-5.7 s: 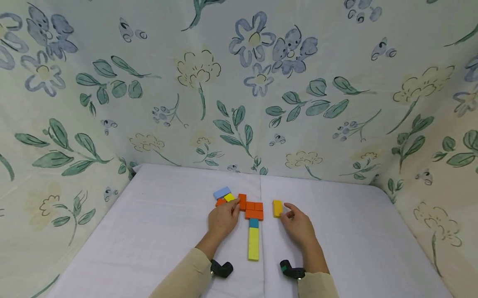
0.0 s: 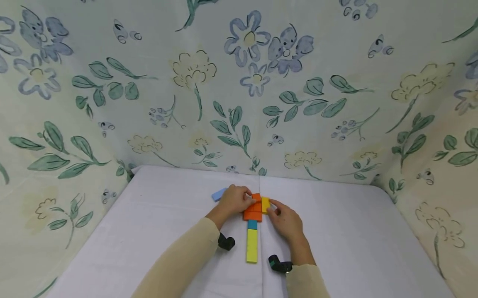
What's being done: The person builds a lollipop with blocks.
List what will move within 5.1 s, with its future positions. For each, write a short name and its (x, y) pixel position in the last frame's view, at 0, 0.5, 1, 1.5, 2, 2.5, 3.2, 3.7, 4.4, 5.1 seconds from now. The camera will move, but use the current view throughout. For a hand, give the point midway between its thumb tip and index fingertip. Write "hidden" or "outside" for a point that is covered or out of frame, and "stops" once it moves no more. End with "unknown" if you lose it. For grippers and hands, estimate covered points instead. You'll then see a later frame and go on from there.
small yellow square block: hidden hidden hidden hidden (228, 199) (228, 199) (234, 196) (249, 197) stops
left hand: (257, 200) (258, 201) (257, 199) (248, 193) (230, 200) (229, 203) (235, 199) (250, 198) stops

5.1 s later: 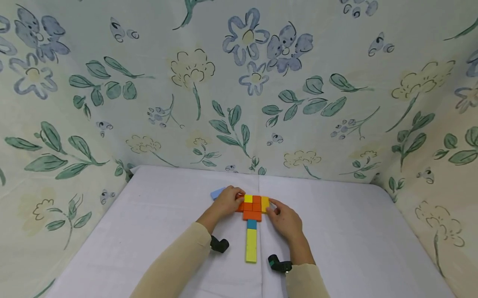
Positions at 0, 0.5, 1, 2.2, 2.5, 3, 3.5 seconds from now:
light blue rectangular block: (217, 194) (217, 194) (218, 194) (221, 195) (224, 192) (247, 189) (252, 190)
left hand: (248, 198) (244, 196) (223, 196) (219, 198) (223, 196) (245, 191) (250, 190)

